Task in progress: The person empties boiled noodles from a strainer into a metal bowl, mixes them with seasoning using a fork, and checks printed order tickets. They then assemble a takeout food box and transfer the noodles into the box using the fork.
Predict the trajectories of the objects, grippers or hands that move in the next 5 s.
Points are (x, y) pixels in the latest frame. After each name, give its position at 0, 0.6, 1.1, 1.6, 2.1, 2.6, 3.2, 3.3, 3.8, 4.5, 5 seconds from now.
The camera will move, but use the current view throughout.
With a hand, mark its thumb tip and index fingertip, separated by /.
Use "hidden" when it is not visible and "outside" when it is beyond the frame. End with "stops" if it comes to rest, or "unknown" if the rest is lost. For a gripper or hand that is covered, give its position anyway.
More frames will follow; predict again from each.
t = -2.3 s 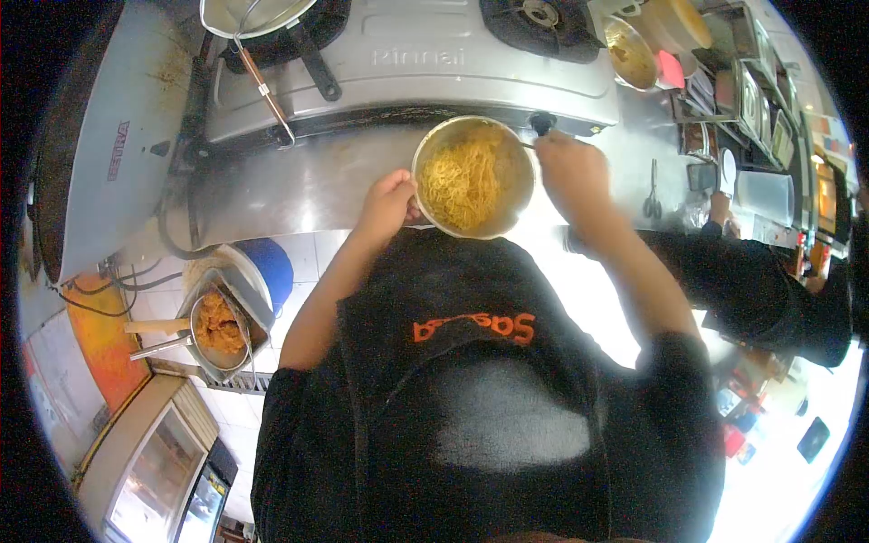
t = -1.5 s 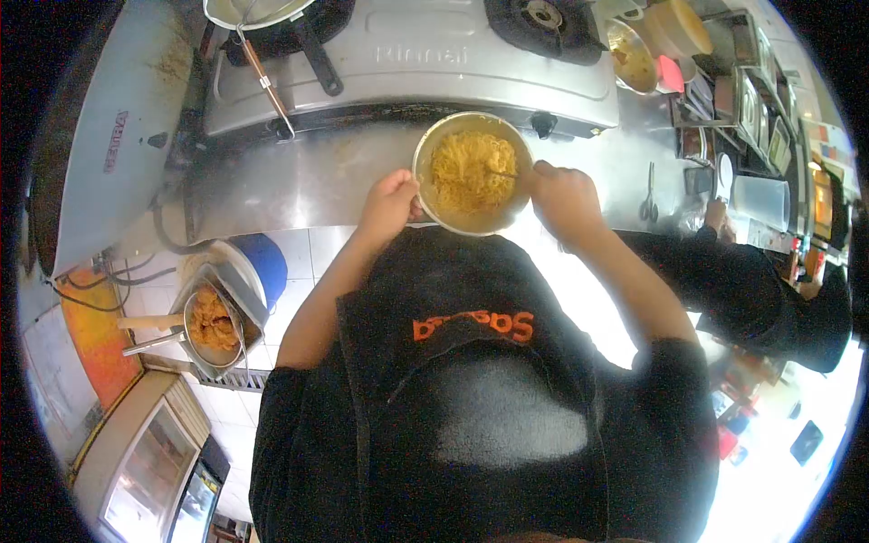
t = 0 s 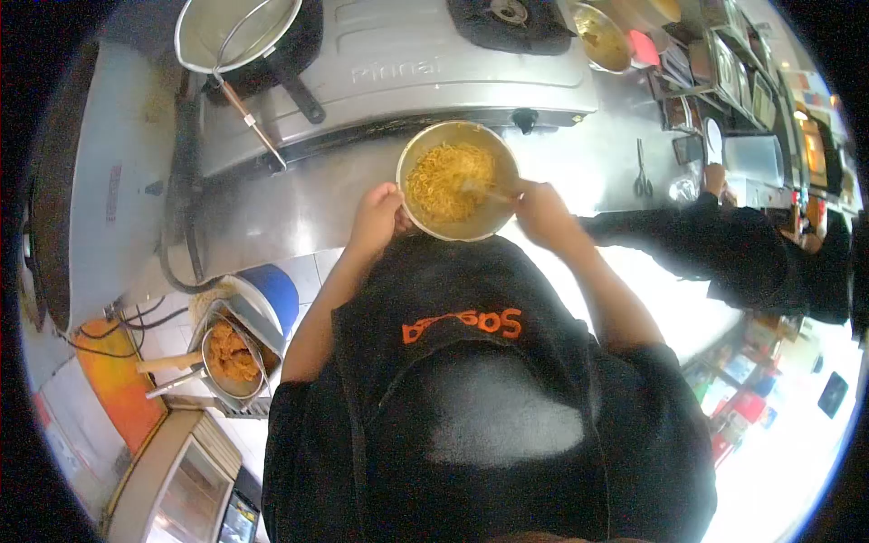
metal mixing bowl: (459, 181) (449, 184) (622, 357) (675, 412) (717, 400) (753, 347) (779, 288) (781, 278) (787, 222) (783, 194) (782, 196)
metal fork: (492, 190) (488, 224) (605, 397) (655, 437) (705, 415) (746, 361) (776, 300) (778, 292) (786, 232) (788, 202) (787, 203)
yellow noodles: (449, 182) (443, 178) (624, 354) (675, 410) (717, 398) (752, 345) (779, 287) (781, 277) (787, 222) (783, 195) (784, 197)
left hand: (399, 193)/(404, 204) (390, 186)/(399, 191) (602, 327)/(596, 332) (683, 388)/(677, 391) (726, 380)/(724, 380) (756, 332)/(754, 334) (781, 275)/(780, 277) (782, 266)/(781, 267) (785, 214)/(784, 216) (782, 198)/(782, 199) (781, 200)/(781, 201)
right hand: (510, 205)/(510, 203) (510, 183)/(503, 183) (646, 376)/(634, 375) (675, 431)/(669, 429) (710, 420)/(707, 419) (751, 362)/(749, 362) (778, 301)/(777, 301) (782, 290)/(780, 290) (791, 228)/(788, 229) (790, 205)/(789, 204) (790, 206)/(789, 205)

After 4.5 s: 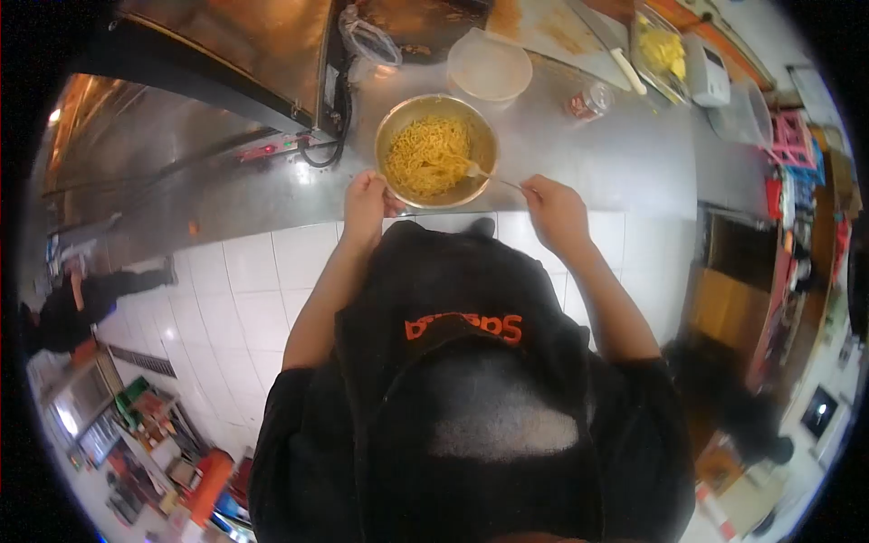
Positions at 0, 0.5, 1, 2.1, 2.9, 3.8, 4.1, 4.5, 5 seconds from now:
metal mixing bowl: (436, 151) (393, 124) (344, 103) (348, 110) (365, 108) (373, 92) (373, 91) (362, 93) (389, 102)
metal fork: (498, 179) (527, 183) (465, 134) (461, 154) hidden (474, 169) (502, 150) (461, 155) (471, 166)
yellow noodles: (430, 155) (395, 130) (368, 118) (361, 119) (377, 122) (378, 104) (384, 106) (357, 102) (391, 110)
left hand: (380, 176)/(388, 181) (381, 186)/(387, 191) (389, 167)/(395, 175) (392, 160)/(397, 167) (383, 154)/(385, 164) (396, 160)/(398, 169) (392, 160)/(394, 169) (390, 152)/(394, 162) (389, 144)/(393, 151)
right hand: (530, 190)/(527, 186) (568, 197)/(567, 194) (493, 135)/(499, 135) (489, 158)/(501, 161) (488, 119)/(490, 115) (503, 166)/(507, 167) (533, 156)/(533, 158) (492, 169)/(488, 168) (465, 110)/(462, 105)

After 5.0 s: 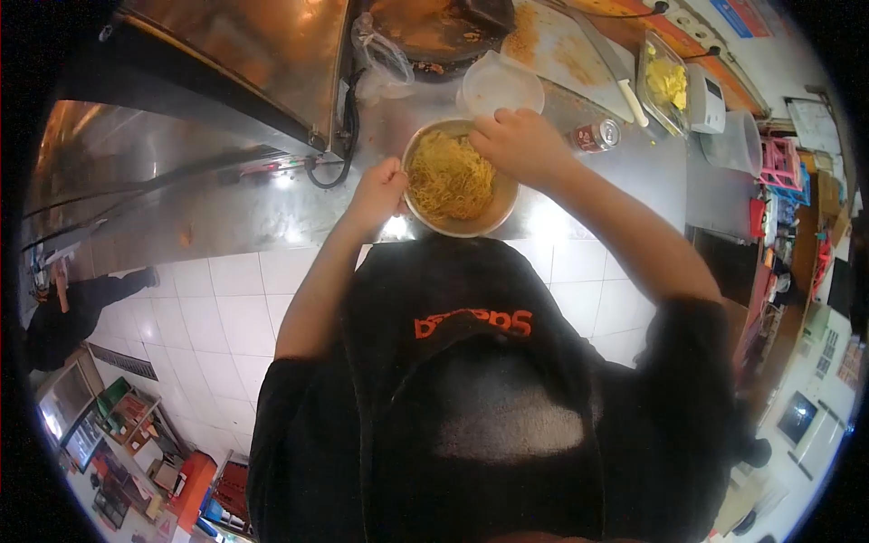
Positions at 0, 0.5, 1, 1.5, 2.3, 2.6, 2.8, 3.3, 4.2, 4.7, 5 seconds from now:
metal mixing bowl: (460, 176) (469, 179) (469, 181) (471, 148) stops
metal fork: (495, 209) (498, 214) (502, 170) (511, 175) (524, 183) stops
yellow noodles: (451, 175) (453, 183) (463, 187) (468, 149) stops
left hand: (405, 173)/(409, 182) (418, 188)/(421, 200) (415, 188)/(420, 198) (417, 175)/(426, 181) (306, 319)/(309, 305) (300, 299)/(298, 291) (298, 282)/(297, 279) (297, 287)/(295, 284) (298, 288)/(297, 285) (299, 289)/(296, 285) (281, 273)/(280, 273)
right hand: (491, 151)/(490, 147) (513, 224)/(515, 226) (526, 189)/(527, 189) (517, 186)/(520, 184) unknown

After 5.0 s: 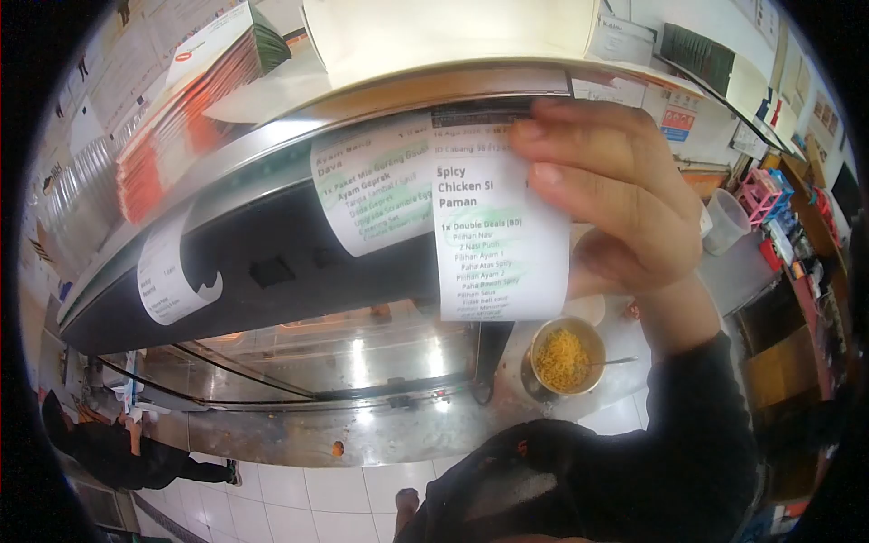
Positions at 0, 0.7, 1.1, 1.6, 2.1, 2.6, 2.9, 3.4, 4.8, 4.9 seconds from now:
metal mixing bowl: (566, 356) (566, 356) (566, 356) (566, 356) (566, 356) (566, 356) (566, 356) (566, 356) (588, 353) (591, 354)
metal fork: (610, 362) (610, 362) (610, 362) (610, 362) (610, 362) (610, 362) (610, 362) (610, 362) (610, 362) (640, 349)
cardboard takeout box: (713, 68) (713, 68) (713, 68) (713, 68) (713, 68) (713, 68) (726, 79) (733, 105) (688, 336) (688, 336)
left hand: (412, 487)/(410, 487) (370, 397)/(330, 382) (405, 341)/(391, 264) (362, 354)/(333, 277) (345, 403)/(326, 371) (469, 453)/(458, 436) (676, 364)/(674, 357) (772, 162)/(779, 143) (522, 380)/(526, 385) (526, 380)/(529, 384)
right hand: (514, 264)/(534, 171) (487, 241)/(529, 171) (484, 233)/(531, 177) (485, 229)/(538, 177) (623, 274)/(638, 264) (759, 227)/(760, 208) (775, 151)/(766, 131) (779, 130)/(775, 128) (641, 352)/(641, 347) (615, 366)/(615, 360)

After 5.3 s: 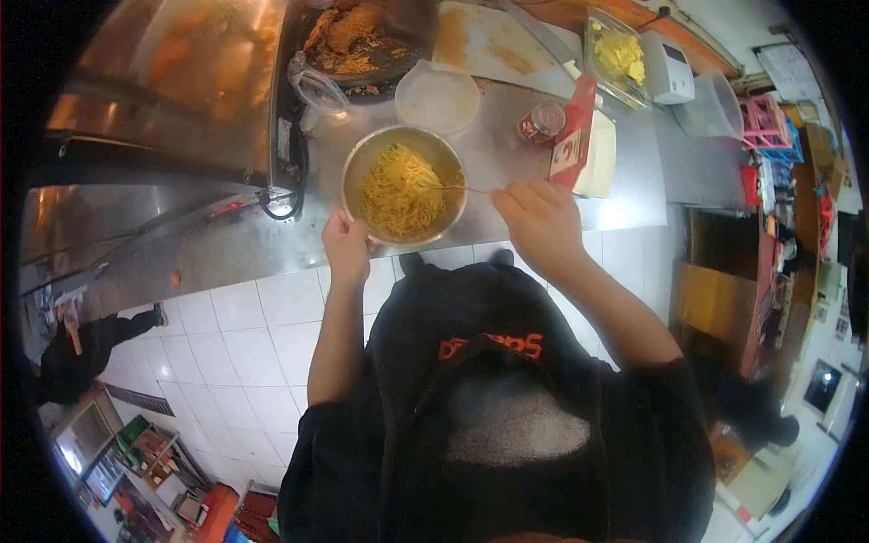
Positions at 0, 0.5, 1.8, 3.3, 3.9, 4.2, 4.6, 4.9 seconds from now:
metal mixing bowl: (403, 186) (459, 212) (515, 193) (570, 172) (554, 155) stops
metal fork: (464, 187) (529, 190) (619, 223) (658, 184) (715, 194) (660, 204) (646, 188) (632, 174)
cardboard takeout box: (584, 147) (609, 158) (628, 204) stops
yellow noodles: (402, 190) (489, 218) (557, 204) (599, 183) (609, 180) (585, 179) stops
left hand: (362, 218)/(358, 220) (438, 266)/(440, 263) (481, 235)/(482, 240) (551, 206)/(549, 208) (541, 193)/(538, 197) (535, 191)/(533, 194) (541, 187)/(538, 192) (543, 190)/(541, 196)
right hand: (510, 212)/(504, 202) (642, 143)/(633, 128) (662, 242)/(657, 236) (689, 205)/(687, 206) (736, 219)/(735, 221) (685, 220)/(686, 221) (650, 193)/(648, 193) (665, 186)/(662, 185)

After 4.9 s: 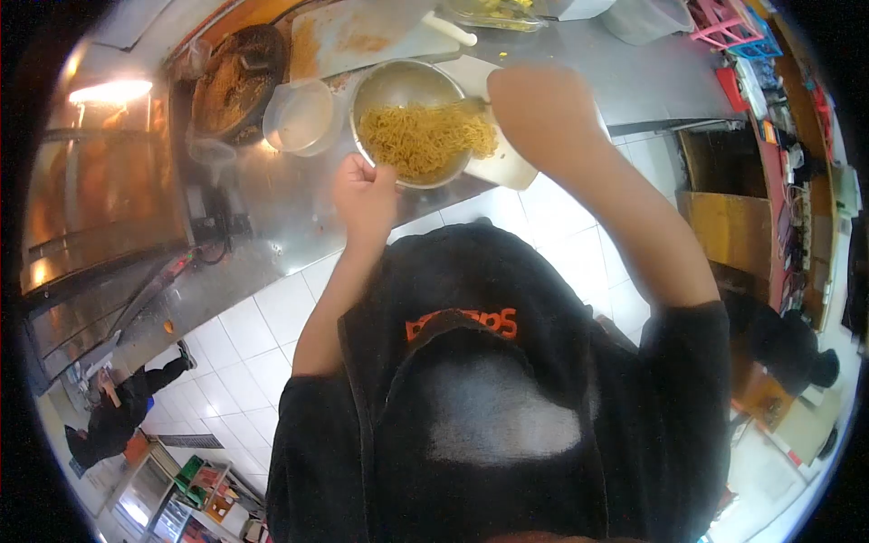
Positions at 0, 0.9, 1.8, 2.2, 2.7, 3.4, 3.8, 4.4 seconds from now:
metal fork: (478, 103) (495, 112) (536, 81) (590, 66) (575, 113) (542, 100) (544, 106) (547, 114)
yellow noodles: (421, 137) (418, 125) (426, 117) (455, 103) (441, 130) (442, 134) (441, 131) (449, 128)
left hand: (381, 165)/(375, 173) (375, 170)/(367, 177) (371, 177)/(365, 184) (370, 180)/(365, 185) (362, 183)/(354, 187) (364, 170)/(358, 177) (368, 171)/(359, 178) (369, 180)/(361, 186)
right hand: (514, 100)/(513, 100) (522, 124)/(527, 124) (575, 104)/(583, 106) (625, 95)/(636, 95) (613, 131)/(618, 134) (578, 113)/(575, 112) (530, 151)/(535, 153) (570, 132)/(576, 135)

